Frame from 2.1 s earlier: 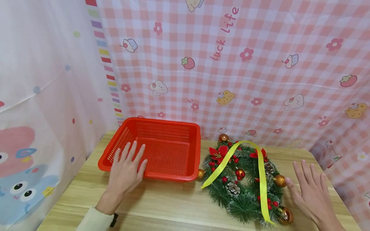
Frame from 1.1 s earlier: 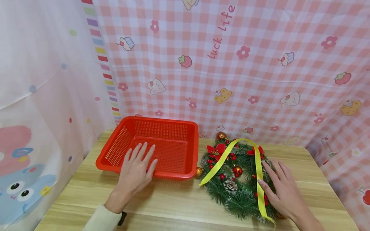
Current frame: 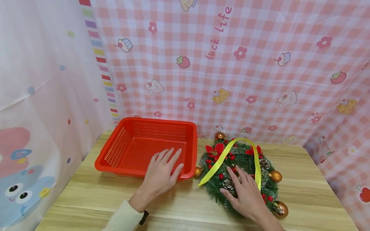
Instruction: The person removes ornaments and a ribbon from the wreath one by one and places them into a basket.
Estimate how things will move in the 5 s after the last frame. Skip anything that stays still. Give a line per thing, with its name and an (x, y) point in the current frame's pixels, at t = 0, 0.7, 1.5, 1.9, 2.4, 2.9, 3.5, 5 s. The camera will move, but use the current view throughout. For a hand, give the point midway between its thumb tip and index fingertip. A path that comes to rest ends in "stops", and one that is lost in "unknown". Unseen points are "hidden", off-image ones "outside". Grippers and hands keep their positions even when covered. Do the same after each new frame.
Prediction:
green Christmas wreath: (238, 179) (238, 178) (239, 178) (241, 179) (242, 179) (243, 179) (244, 178) (246, 179)
textured gold ball ornament: (198, 171) (198, 171) (199, 176) (203, 184) (205, 186) (205, 186) (208, 191) (215, 196)
shiny copper-gold ball ornament: (220, 137) (220, 137) (220, 138) (218, 140) (216, 140) (216, 140) (215, 143) (214, 144)
left hand: (181, 156) (198, 158) (197, 158) (197, 158) (197, 158) (197, 158) (197, 158) (218, 181)
right hand: (221, 175) (217, 173) (221, 177) (227, 180) (226, 176) (220, 173) (224, 177) (227, 178)

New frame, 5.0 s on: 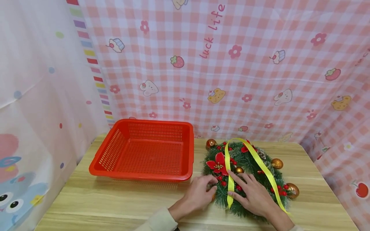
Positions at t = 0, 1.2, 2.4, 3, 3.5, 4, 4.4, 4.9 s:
left hand: (216, 181) (215, 181) (223, 172) (227, 177) (226, 178) (224, 178) (222, 179) (220, 178)

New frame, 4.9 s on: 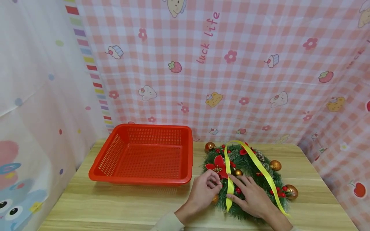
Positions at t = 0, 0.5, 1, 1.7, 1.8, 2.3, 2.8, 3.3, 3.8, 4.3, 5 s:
textured gold ball ornament: (214, 199) hidden hidden (217, 202) (217, 202) (212, 203) (211, 196) (209, 189) (209, 186) (215, 186) (216, 188)
left hand: (219, 180) (225, 179) (226, 184) (224, 182) (222, 183) (215, 184) (213, 182) (215, 181) (215, 177) (221, 175) (225, 181)

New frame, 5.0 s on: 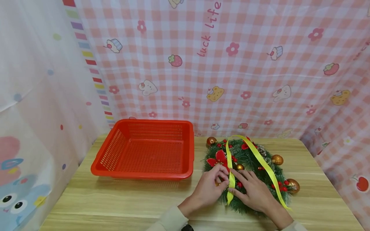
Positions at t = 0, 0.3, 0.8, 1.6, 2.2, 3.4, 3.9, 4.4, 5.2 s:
textured gold ball ornament: (217, 183) (208, 180) (180, 165) (160, 157) hidden hidden hidden hidden hidden
shiny copper-gold ball ornament: (211, 142) (211, 142) (211, 142) (211, 142) (211, 142) (207, 147) (207, 146) (207, 147) (199, 153)
left hand: (226, 176) (219, 171) (193, 155) (171, 148) (171, 147) (194, 150) stops
right hand: (226, 176) (226, 176) (225, 176) (225, 176) (225, 176) (231, 180) (222, 167) (212, 159) (211, 170)

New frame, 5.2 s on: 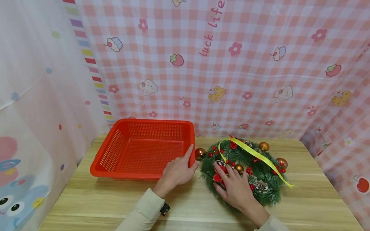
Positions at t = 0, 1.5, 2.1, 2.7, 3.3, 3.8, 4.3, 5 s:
shiny copper-gold ball ornament: (200, 154) (197, 175) (198, 179) (201, 184) hidden hidden hidden hidden
left hand: (194, 151) (195, 151) (195, 151) (205, 161) (208, 165) (207, 165) (206, 164) (205, 160)
right hand: (212, 171) (254, 162) (254, 159) unknown

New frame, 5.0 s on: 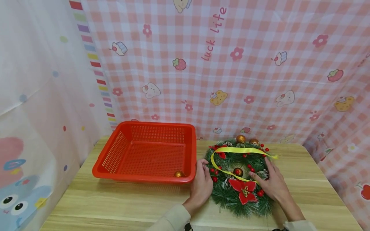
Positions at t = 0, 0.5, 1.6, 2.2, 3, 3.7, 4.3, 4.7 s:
shiny copper-gold ball ornament: hidden hidden hidden (201, 166) (181, 156) (179, 157) hidden hidden
left hand: (206, 163) (210, 162) (214, 162) (206, 154) (186, 144) (183, 145) (183, 145) (189, 143)

